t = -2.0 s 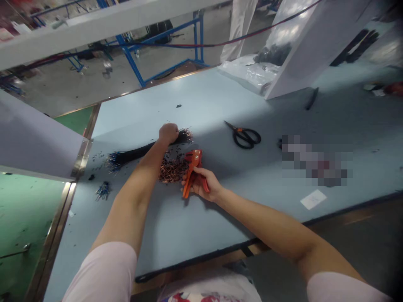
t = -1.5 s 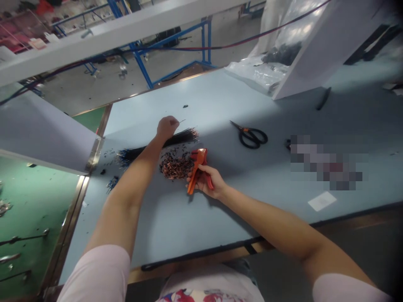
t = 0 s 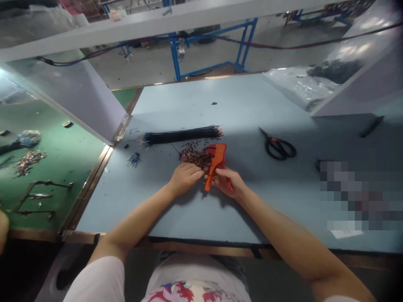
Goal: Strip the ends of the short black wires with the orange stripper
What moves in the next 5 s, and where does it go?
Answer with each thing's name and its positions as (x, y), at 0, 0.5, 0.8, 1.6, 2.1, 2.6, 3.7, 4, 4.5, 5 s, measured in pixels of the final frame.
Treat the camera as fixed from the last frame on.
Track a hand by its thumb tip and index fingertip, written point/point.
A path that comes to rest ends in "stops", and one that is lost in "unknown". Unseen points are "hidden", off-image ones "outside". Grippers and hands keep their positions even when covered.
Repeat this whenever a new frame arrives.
orange wire stripper: (217, 164) (215, 166) (212, 168) (220, 162) (211, 168) (222, 159) (213, 168) (208, 172) (211, 170) (212, 169)
black wire with blue connector: (177, 151) (169, 155) (163, 151) (168, 154) (149, 194) (146, 192) (152, 185) (154, 189) (154, 192) (141, 187)
left hand: (200, 174)/(203, 175) (177, 153)/(180, 155) (151, 140)/(154, 138) (148, 145)/(148, 142) (120, 186)/(123, 176) (184, 197)/(182, 201) (195, 184)/(199, 186) (194, 184)/(196, 187) (197, 184)/(201, 187) (180, 167)/(183, 168)
right hand: (214, 170)/(209, 166) (222, 173)/(209, 170) (217, 177)/(206, 173) (221, 169)/(213, 164) (213, 181)/(204, 174) (222, 166)/(216, 161) (211, 177)/(206, 170) (208, 183)/(202, 176) (211, 178)/(204, 173) (211, 175)/(207, 171)

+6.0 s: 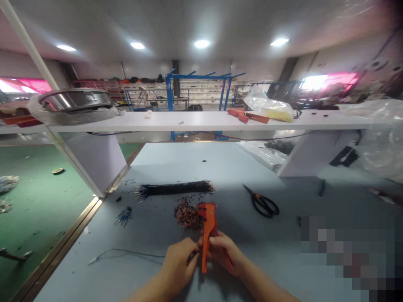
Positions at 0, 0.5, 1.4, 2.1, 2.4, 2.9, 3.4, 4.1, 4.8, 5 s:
orange wire stripper: (210, 230) (210, 230) (212, 226) (207, 238) (207, 238) (209, 238) (207, 239) (207, 241) stops
black wire with blue connector: (145, 255) (140, 264) (138, 246) (133, 248) (133, 248) (134, 247) (137, 245) (142, 242) stops
left hand: (195, 254)/(198, 258) (194, 254)/(197, 262) (182, 231)/(185, 230) (175, 220)/(176, 221) (176, 222)/(177, 222) (176, 221)/(178, 222) (180, 225)/(183, 223) (184, 230)/(186, 230) (186, 233)/(188, 233) (186, 233)/(188, 235)
right hand: (209, 240)/(204, 234) (210, 240)/(203, 233) (211, 237)/(203, 229) (206, 245)/(198, 247) (206, 244)/(200, 247) (208, 246)/(202, 248) (205, 249)/(201, 251) (204, 255)/(201, 254) (203, 255)/(202, 257) (201, 257)/(202, 259)

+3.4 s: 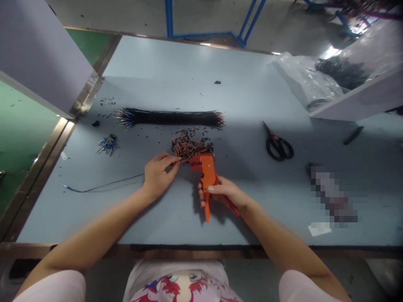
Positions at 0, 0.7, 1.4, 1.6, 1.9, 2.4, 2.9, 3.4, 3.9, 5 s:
black wire with blue connector: (126, 179) (131, 177) (135, 177) (134, 177) (135, 176) (134, 176) (134, 176) (137, 174) (138, 174) (134, 171)
left hand: (177, 161)/(181, 159) (183, 167)/(185, 167) (184, 170)/(187, 169) (185, 170)/(187, 171) (185, 170)/(187, 170) (185, 171)/(187, 170) (184, 171)/(186, 174) (184, 173)/(187, 175) (185, 173)/(188, 174) (180, 169)/(182, 171)
right hand: (207, 189)/(201, 187) (206, 195)/(200, 189) (204, 195)/(201, 192) (202, 196)/(201, 194) (202, 194)/(202, 194) (202, 193)/(207, 203) (200, 196)/(208, 205) (200, 200)/(206, 203) (199, 201)/(207, 204) (211, 192)/(203, 183)

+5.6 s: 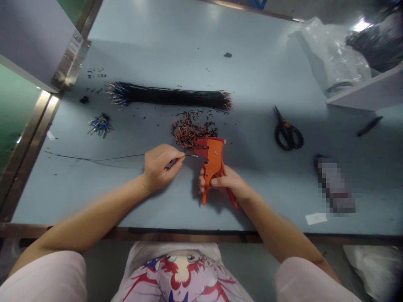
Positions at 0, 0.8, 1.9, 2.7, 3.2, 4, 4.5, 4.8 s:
orange wire stripper: (214, 164) (209, 159) (218, 157) (208, 171) (210, 174) stops
black wire with blue connector: (127, 156) (120, 157) (120, 157) (141, 169) stops
left hand: (182, 157)/(185, 159) (173, 144)/(171, 146) (169, 146)/(169, 143) (194, 168)/(195, 169) (195, 168)/(200, 168) stops
right hand: (211, 184)/(203, 173) (218, 186)/(201, 160) (223, 187)/(203, 160) (212, 185)/(198, 176) (214, 184)/(201, 180) (214, 184)/(202, 180) (211, 183)/(202, 182) (210, 181)/(204, 181)

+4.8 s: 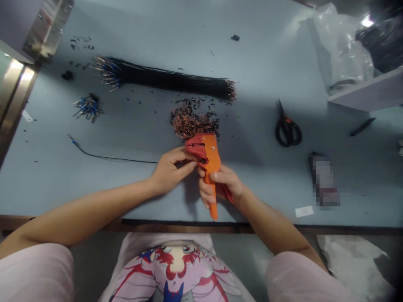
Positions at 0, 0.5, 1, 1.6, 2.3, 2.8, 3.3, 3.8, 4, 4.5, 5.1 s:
orange wire stripper: (212, 166) (212, 165) (212, 165) (215, 158) (226, 146) (217, 152) (214, 157) (210, 159) stops
black wire with blue connector: (136, 160) (136, 161) (135, 160) (132, 157) (120, 162) stops
left hand: (197, 162)/(200, 164) (195, 163)/(201, 164) (195, 162)/(200, 163) (194, 158)/(197, 158) (174, 133)/(170, 133) (176, 136)/(178, 136) (178, 139)/(181, 139) (180, 141)/(183, 143) stops
right hand: (211, 174)/(203, 174) (209, 173)/(204, 175) (208, 170)/(204, 175) (211, 151)/(207, 164) (234, 158)/(219, 148) (219, 164)/(201, 155) (210, 169)/(199, 166) (205, 178)/(199, 171) (203, 180)/(198, 171) (202, 180)/(197, 174) (203, 176)/(198, 174)

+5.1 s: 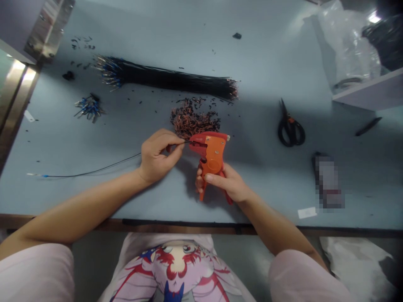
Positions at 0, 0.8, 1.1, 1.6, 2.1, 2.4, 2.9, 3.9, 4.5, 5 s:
orange wire stripper: (213, 161) (213, 162) (213, 162) (214, 163) (216, 166) (237, 149) (219, 157) (217, 159) (216, 159) (212, 162)
black wire with blue connector: (119, 162) (120, 162) (122, 160) (122, 160) (121, 158) (116, 157) (117, 156) (119, 154) (119, 153) (124, 153)
left hand: (182, 144)/(184, 144) (184, 147)/(186, 148) (184, 147)/(187, 147) (184, 146)/(185, 151) (184, 149)/(187, 154) (179, 141)/(181, 144) (179, 140)/(180, 142) (182, 144)/(182, 147) (180, 143)/(181, 146) (183, 146)/(187, 145)
right hand: (204, 177)/(199, 175) (205, 174)/(202, 178) (205, 176)/(201, 178) (205, 176)/(206, 186) (204, 181)/(213, 193) (228, 157)/(225, 166) (214, 177)/(204, 171) (212, 179)/(202, 173) (212, 181)/(202, 173) (211, 184)/(200, 177)

